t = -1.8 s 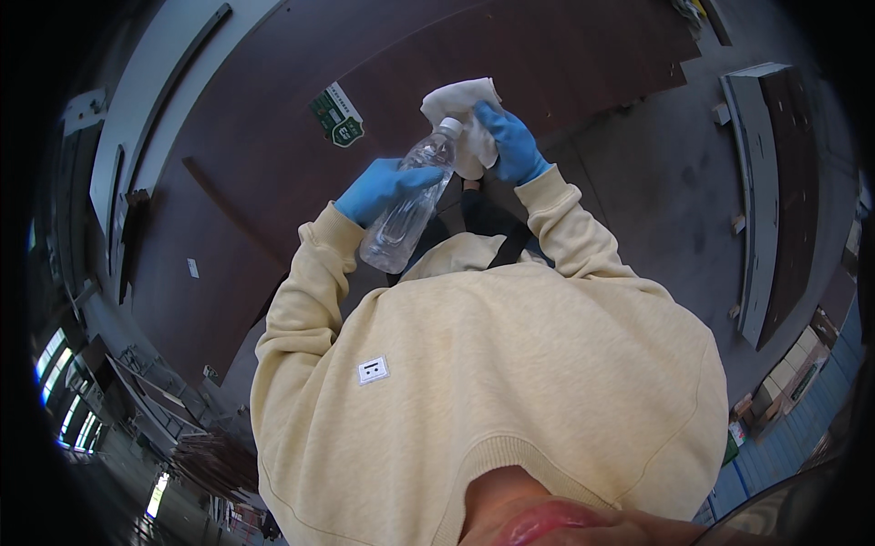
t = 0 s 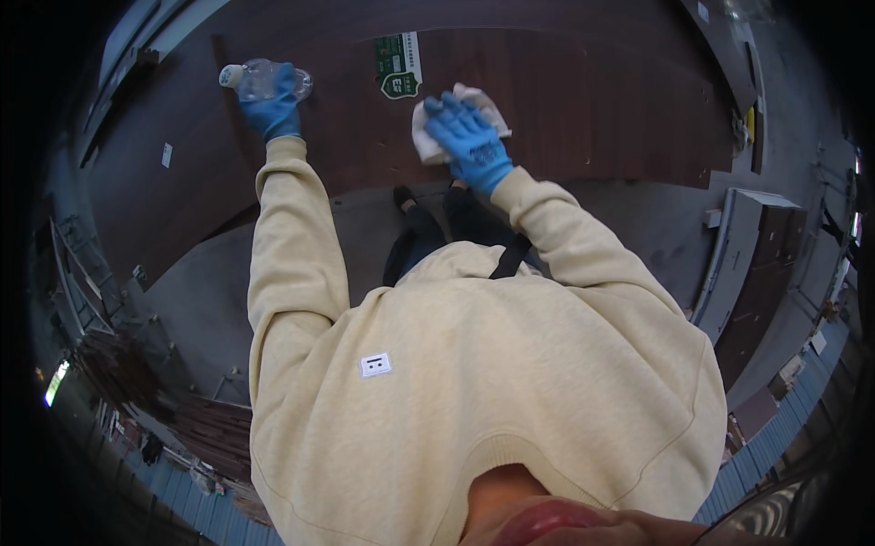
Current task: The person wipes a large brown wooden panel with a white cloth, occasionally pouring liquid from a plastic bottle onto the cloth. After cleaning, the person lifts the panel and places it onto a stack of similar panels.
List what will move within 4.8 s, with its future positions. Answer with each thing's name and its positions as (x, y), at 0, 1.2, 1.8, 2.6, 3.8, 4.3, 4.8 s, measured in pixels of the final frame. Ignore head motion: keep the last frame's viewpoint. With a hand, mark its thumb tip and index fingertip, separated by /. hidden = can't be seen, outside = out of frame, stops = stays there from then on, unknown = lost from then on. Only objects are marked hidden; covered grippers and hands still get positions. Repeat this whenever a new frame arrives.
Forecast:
white cloth: (457, 124) (393, 75) (387, 61) (396, 56) (402, 157) (436, 149) (594, 159)
left hand: (289, 67)/(266, 66) (407, 183)/(409, 151) (413, 183)/(411, 150) (413, 181)/(411, 149) (401, 78)/(399, 52) (395, 77)/(392, 53) (391, 80)/(388, 55)
right hand: (448, 151)/(426, 127) (387, 84)/(364, 65) (381, 78)/(364, 54) (382, 76)/(364, 56) (404, 171)/(389, 150) (428, 158)/(423, 135) (563, 162)/(574, 150)

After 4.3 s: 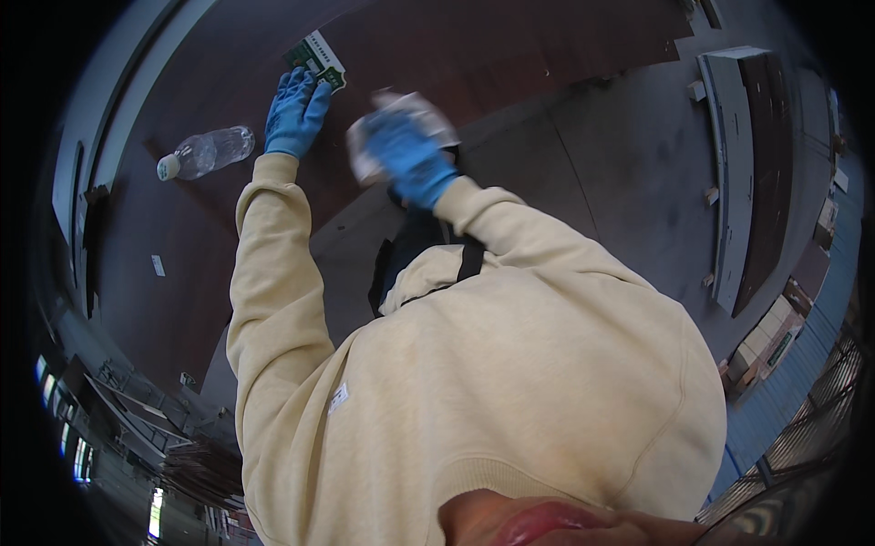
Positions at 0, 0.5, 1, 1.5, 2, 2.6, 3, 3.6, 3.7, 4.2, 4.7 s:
white cloth: (398, 135) (554, 73) (575, 67) (560, 40) (481, 24) outside (423, 40) outside (479, 17) (478, 14) (474, 8)
left hand: (324, 90)/(311, 72) (323, 96)/(308, 75) (320, 91)/(311, 71) (313, 91)/(313, 74) (306, 96)/(307, 79) (311, 95)/(307, 83) (314, 96)/(309, 81) (324, 93)/(316, 80) stops
right hand: (395, 147)/(378, 128) (527, 90)/(530, 73) (541, 76)/(545, 57) (528, 36)/(527, 27) (461, 32)/(458, 17) outside (406, 48)/(399, 28) (451, 11)/outside (463, 36)/(458, 9) (472, 29)/(461, 12) (474, 13)/(465, 9)

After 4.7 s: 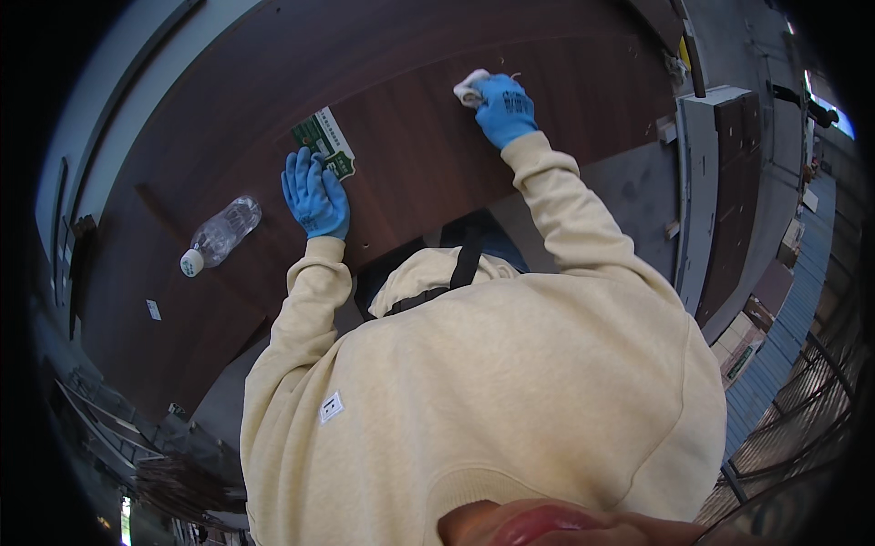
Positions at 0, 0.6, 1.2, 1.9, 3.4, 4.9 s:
white cloth: (480, 90) (488, 45) (495, 58) (520, 71) (629, 50) (641, 113)
right hand: (479, 95)/(470, 89) (489, 55)/(485, 42) (481, 64)/(498, 54) (515, 72)/(521, 60) (627, 57)/(628, 39) (642, 124)/(642, 105)

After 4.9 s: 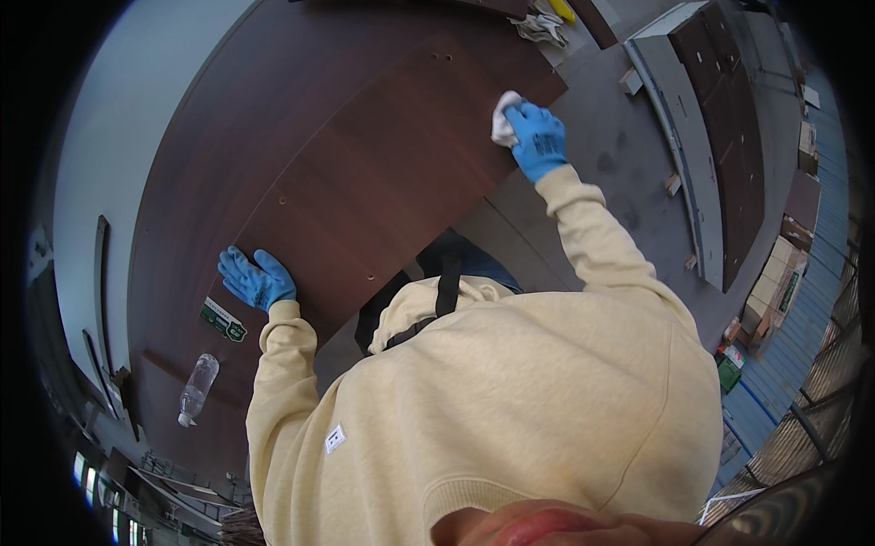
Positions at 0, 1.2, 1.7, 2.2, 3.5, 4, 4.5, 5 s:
white cloth: (510, 119) (491, 149) (334, 297) (388, 143) (563, 78) (516, 68) (523, 74) (523, 74)
right hand: (518, 132)/(506, 109) (478, 147)/(478, 140) (338, 313)/(313, 313) (376, 140)/(373, 128) (560, 79)/(559, 70) (517, 83)/(539, 61) (532, 101)/(531, 123) (539, 107)/(540, 128)

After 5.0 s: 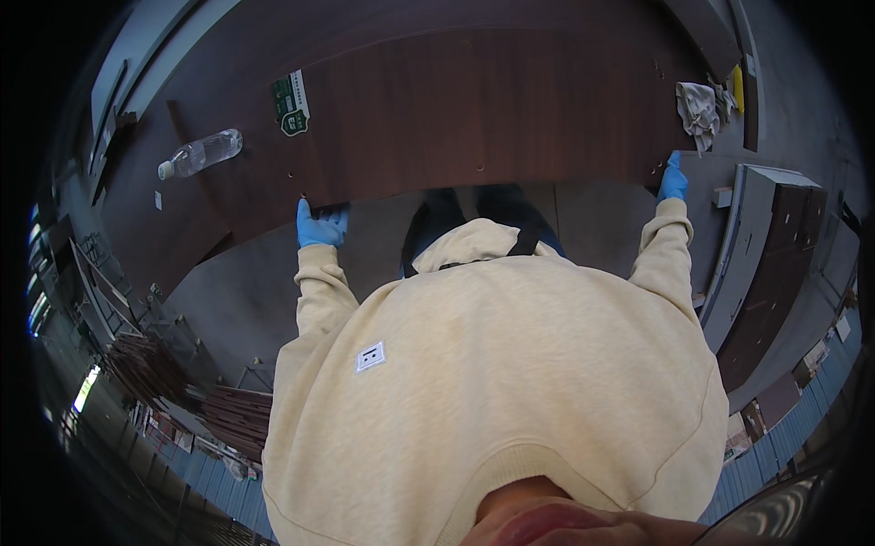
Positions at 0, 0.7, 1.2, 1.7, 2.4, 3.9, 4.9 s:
brown wooden panel: (476, 102) (474, 112) (474, 127) (443, 22) (452, 45) (327, 138) (441, 51)
left hand: (301, 198)/(319, 193) (275, 168)/(254, 177) (230, 164)/(225, 160) (156, 180)/(164, 147) (167, 159)/(179, 124) (170, 90)/(174, 107) (165, 129)/(159, 131)
right hand: (676, 150)/(661, 167) (681, 137)/(665, 155) (704, 153)/(681, 157) (699, 21)/(709, 30) (675, 8)/(682, 12) (324, 295)/(333, 287) (651, 199)/(653, 217)

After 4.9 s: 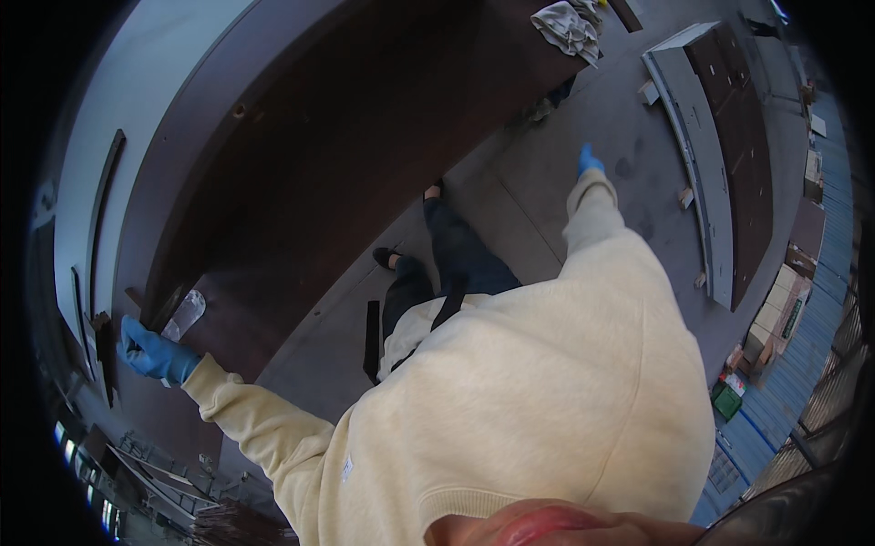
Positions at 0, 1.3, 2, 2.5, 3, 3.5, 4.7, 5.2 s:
white cloth: (565, 30) (562, 12) (357, 129) (509, 26) outside (553, 98) (526, 72) (390, 175)
brown wooden panel: (308, 130) (391, 151) stops
left hand: (129, 317)/(126, 320) (296, 191)/(256, 180) (320, 152)/(287, 138) stops
right hand: (582, 137)/(596, 152) (549, 21)/(559, 7) (355, 152)/(341, 139) (510, 39)/(500, 28) (468, 3)/outside (554, 110)/(546, 100) (523, 77)/(515, 72) (372, 201)/(371, 204)

